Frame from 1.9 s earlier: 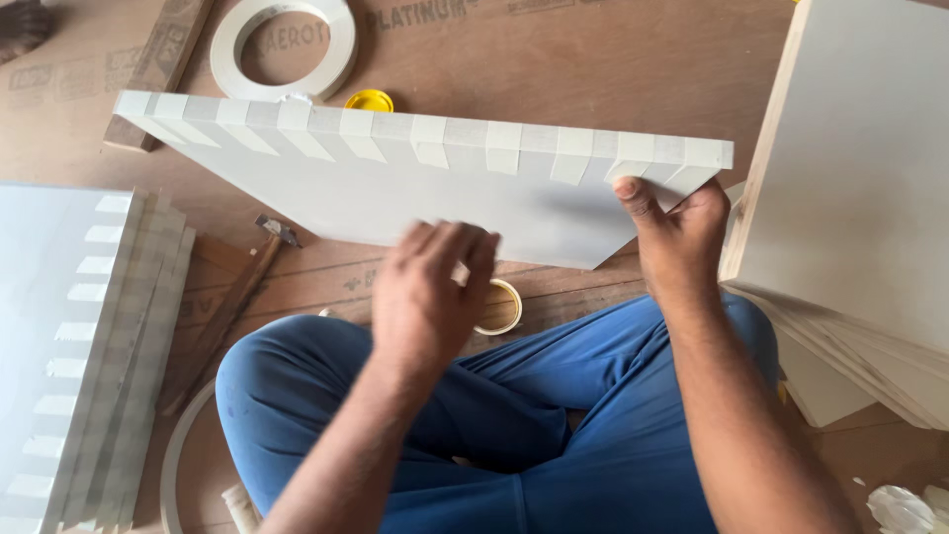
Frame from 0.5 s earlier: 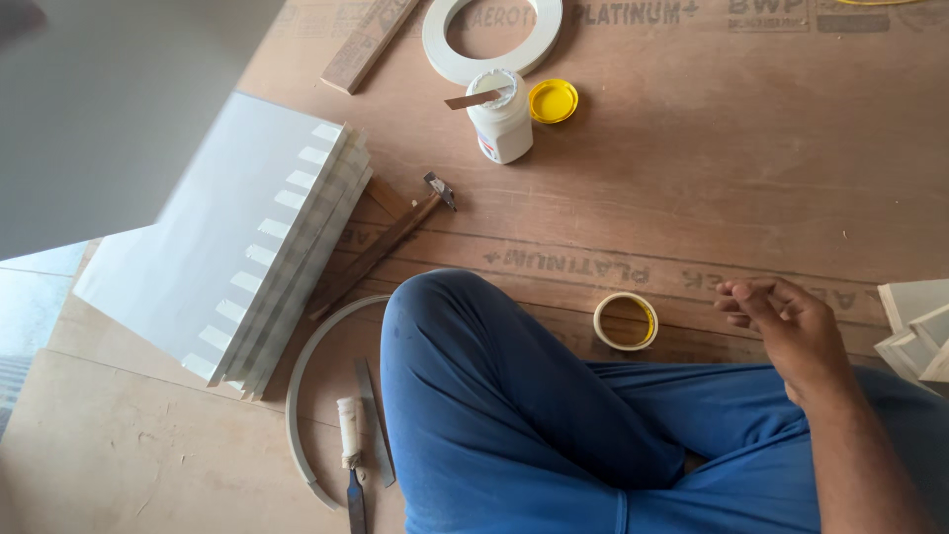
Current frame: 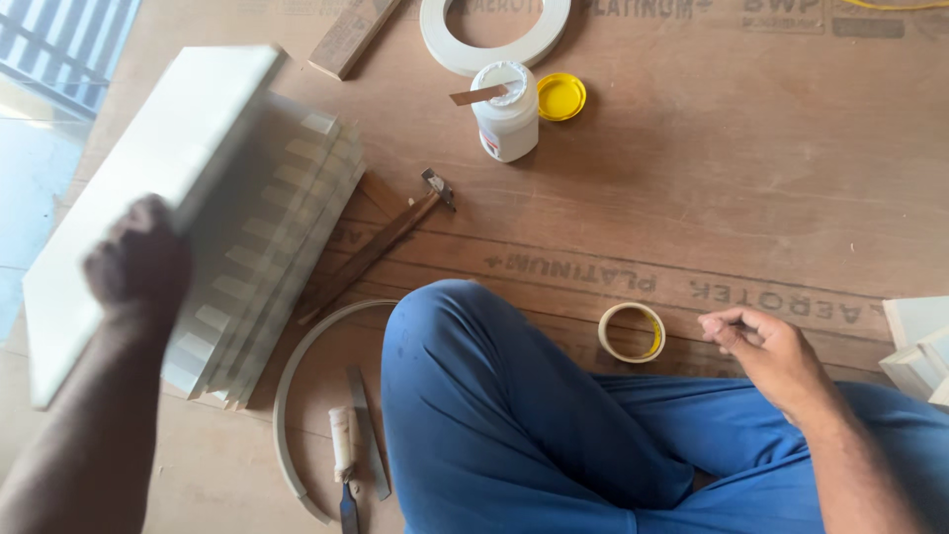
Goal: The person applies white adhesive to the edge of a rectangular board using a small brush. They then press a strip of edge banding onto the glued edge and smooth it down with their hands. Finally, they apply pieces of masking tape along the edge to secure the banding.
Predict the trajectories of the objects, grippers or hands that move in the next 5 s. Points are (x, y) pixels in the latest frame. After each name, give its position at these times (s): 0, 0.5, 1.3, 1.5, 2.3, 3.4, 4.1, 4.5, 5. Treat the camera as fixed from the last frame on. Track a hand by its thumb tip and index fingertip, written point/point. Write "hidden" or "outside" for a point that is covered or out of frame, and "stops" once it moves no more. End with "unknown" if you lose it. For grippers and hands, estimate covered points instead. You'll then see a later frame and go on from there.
white board with taped edge: (141, 185) (200, 266) stops
white laminated plywood board: outside outside outside outside outside (810, 279) (816, 292) (821, 294) (769, 252)
left hand: (179, 229)/(143, 221) (345, 192)/(330, 132) (779, 259)/(730, 239) (800, 225)/(755, 242) (737, 274)/(712, 260) (753, 284)/(734, 153) (563, 214)/(554, 109) (547, 211)/(536, 109) (445, 172)/(429, 162)
right hand: (709, 327)/(703, 327) (710, 324)/(700, 320) outside outside outside (845, 262)/(908, 192) (790, 301)/(871, 194) outside outside

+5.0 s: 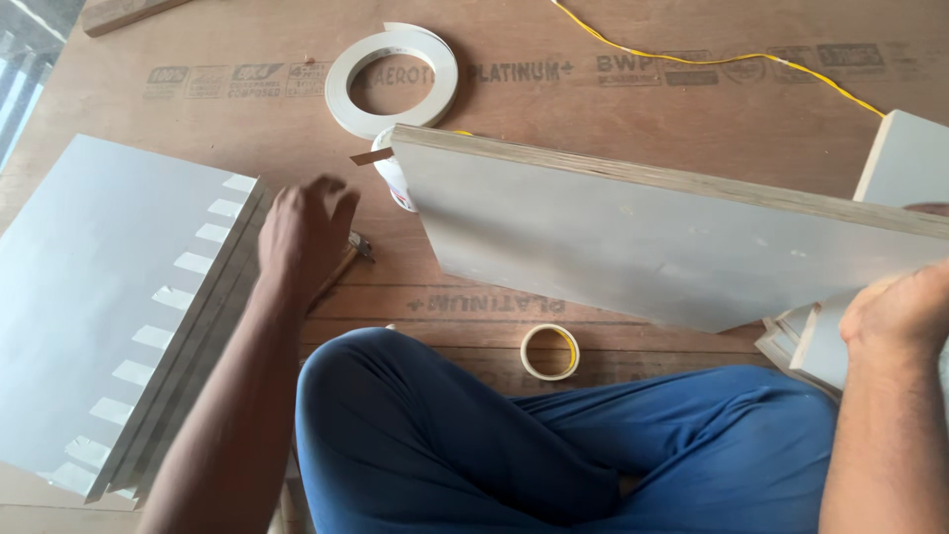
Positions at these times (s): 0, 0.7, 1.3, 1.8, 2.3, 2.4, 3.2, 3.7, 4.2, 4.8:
white laminated plywood board: (652, 245) (612, 249) (619, 260) (634, 293) (625, 272) (629, 260) (614, 258) (606, 255) (612, 258) (617, 261)
thin flat glue spreader: (372, 156) (381, 151) (353, 195) (376, 154) (351, 142) (327, 118) (360, 124) (383, 164) (453, 211) (391, 171)
left hand: (356, 194)/(340, 185) (368, 149)/(368, 149) (329, 194)/(339, 194) (343, 174)/(352, 171) (333, 173)/(337, 168) (317, 152)/(318, 150) (371, 183)/(350, 145) (393, 226)/(379, 185) (450, 282)/(452, 234) (397, 259)/(395, 209)
right hand: (917, 236)/(893, 230) (820, 279)/(823, 230) (818, 297)/(816, 271) (830, 345)/(821, 330) (803, 312)/(820, 282) (790, 303)/(815, 273) (748, 289)/(789, 249) (748, 295)/(786, 256) (744, 295)/(767, 273) (755, 305)/(779, 260)

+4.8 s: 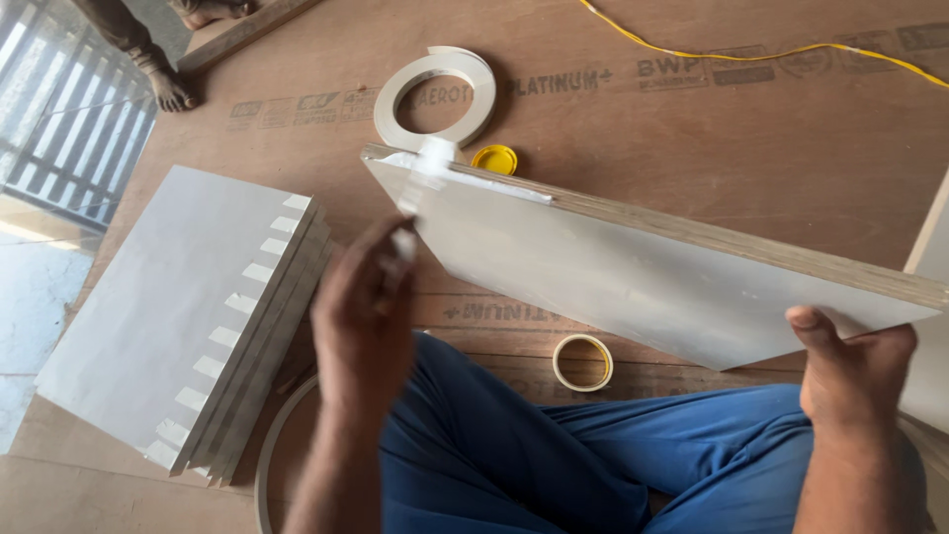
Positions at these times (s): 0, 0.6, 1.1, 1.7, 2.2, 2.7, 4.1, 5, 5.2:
white laminated plywood board: (645, 267) (635, 263) (635, 259) (634, 264) (638, 268) (636, 266) (607, 272) (604, 273) (597, 266)
thin flat glue spreader: (421, 185) (332, 153) (439, 203) (403, 178) (532, 229) (517, 202) (601, 210) (580, 208) (655, 292)
left hand: (412, 269)/(409, 222) (323, 201)/(326, 164) (438, 262)/(432, 226) (396, 227)/(397, 196) (516, 307)/(519, 258) (491, 270)/(499, 230) (598, 295)/(592, 242) (578, 289)/(574, 241) (609, 374)/(621, 322)
right hand: (798, 313)/(832, 263) (803, 309)/(838, 267) (797, 297)/(827, 263) (787, 301)/(814, 276) (787, 306)/(807, 286) (771, 316)/(787, 310) (759, 322)/(781, 300) (760, 323)/(797, 289) (759, 324)/(795, 287)

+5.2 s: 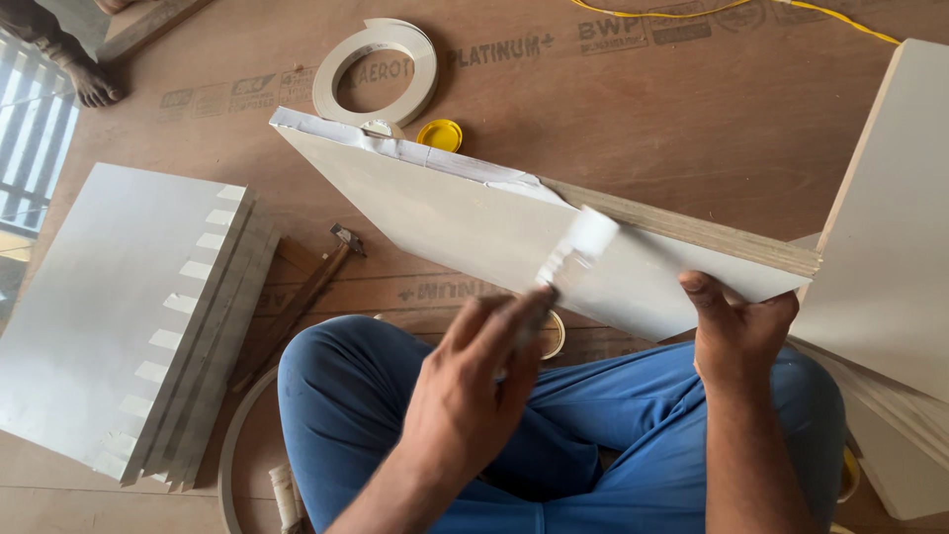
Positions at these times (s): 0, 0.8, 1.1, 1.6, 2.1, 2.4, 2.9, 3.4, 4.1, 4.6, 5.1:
white laminated plywood board: (534, 237) (523, 233) (524, 232) (531, 239) (524, 237) (516, 232) (508, 232) (502, 236) (497, 238) (497, 242) (485, 233)
thin flat glue spreader: (569, 255) (583, 207) (617, 253) (456, 148) (689, 246) (662, 248) (659, 258) (702, 247) (761, 280) (744, 303) (770, 293)
left hand: (531, 340)/(539, 288) (576, 301)/(569, 237) (567, 356)/(583, 289) (442, 217)/(439, 173) (644, 327)/(651, 270) (642, 345)/(638, 281) (633, 352)/(634, 299) (647, 336)/(668, 261) (712, 365)/(726, 304) (687, 406)/(694, 335) (725, 403)/(735, 325)
right hand: (687, 281)/(722, 243) (687, 284)/(712, 249) (687, 282)/(713, 247) (687, 285)/(712, 250) (676, 279)/(691, 257) (677, 280)/(693, 256) (674, 285)/(681, 260) (659, 280)/(673, 261) (649, 285)/(674, 266) (655, 288)/(671, 271) (635, 283)/(670, 270)

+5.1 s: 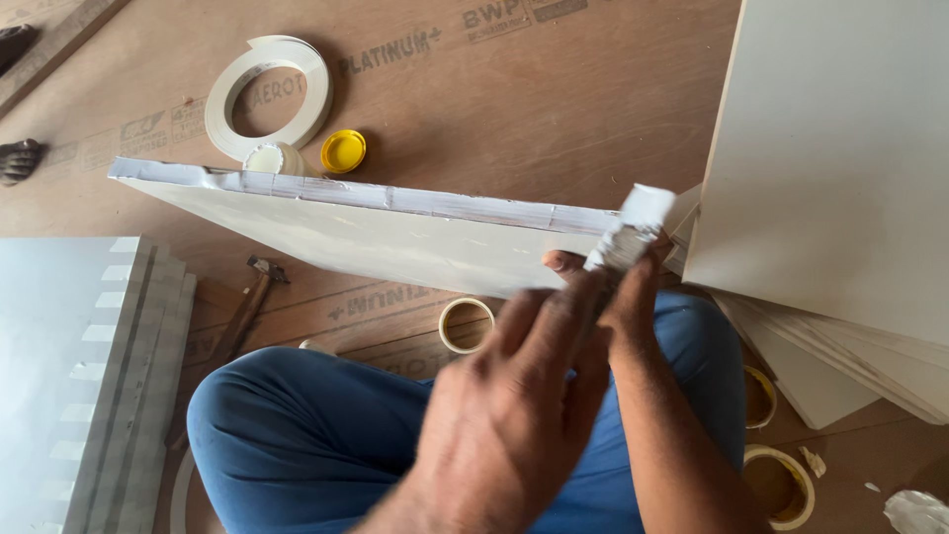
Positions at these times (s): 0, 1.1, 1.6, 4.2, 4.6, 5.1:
white laminated plywood board: (397, 234) (391, 238) (412, 233) (532, 227) (521, 220) (515, 224)
thin flat glue spreader: (623, 242) (434, 224) (491, 186) (146, 185) (258, 170) (303, 211)
left hand: (603, 352)/(598, 278) (434, 313)/(428, 268) (473, 306)/(456, 252) (176, 239)/(158, 210) (304, 237)/(258, 192) (287, 288)/(280, 240)
right hand: (549, 255)/(582, 237) (553, 256)/(570, 231) (564, 253)/(591, 228) (668, 227)/(697, 212) (662, 233)/(688, 216) (660, 231)/(684, 215)

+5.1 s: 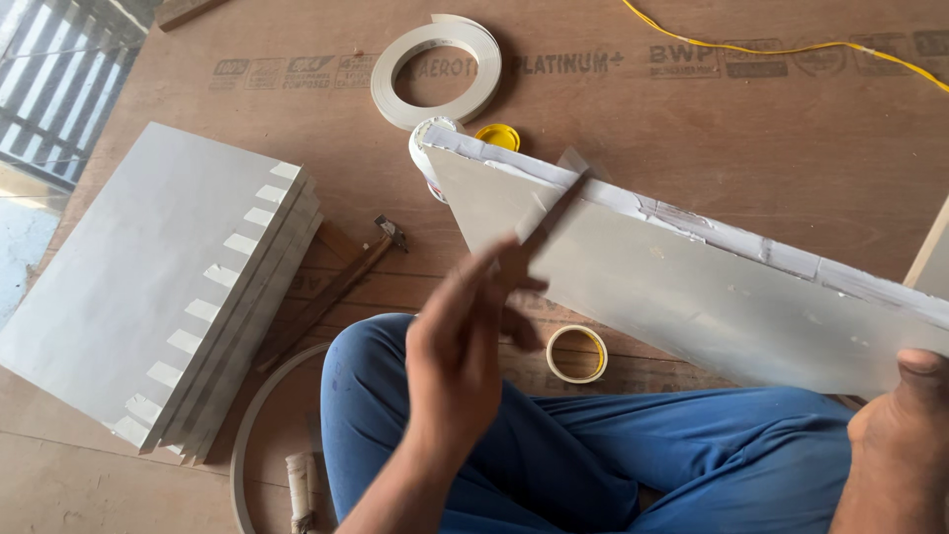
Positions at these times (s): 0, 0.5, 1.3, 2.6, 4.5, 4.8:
thin flat glue spreader: (552, 215) (573, 258) (610, 248) (647, 241) (403, 156) (377, 144)
left hand: (505, 287)/(512, 234) (515, 306)/(523, 283) (538, 301)/(545, 256) (603, 331)/(630, 278) (377, 185)/(404, 154) (346, 181)/(362, 152)
right hand: (883, 353)/(899, 340) (884, 355)/(896, 339) (892, 346)/(903, 331) (843, 343)/(868, 334) (893, 344)/(934, 334) (892, 353)/(934, 337)

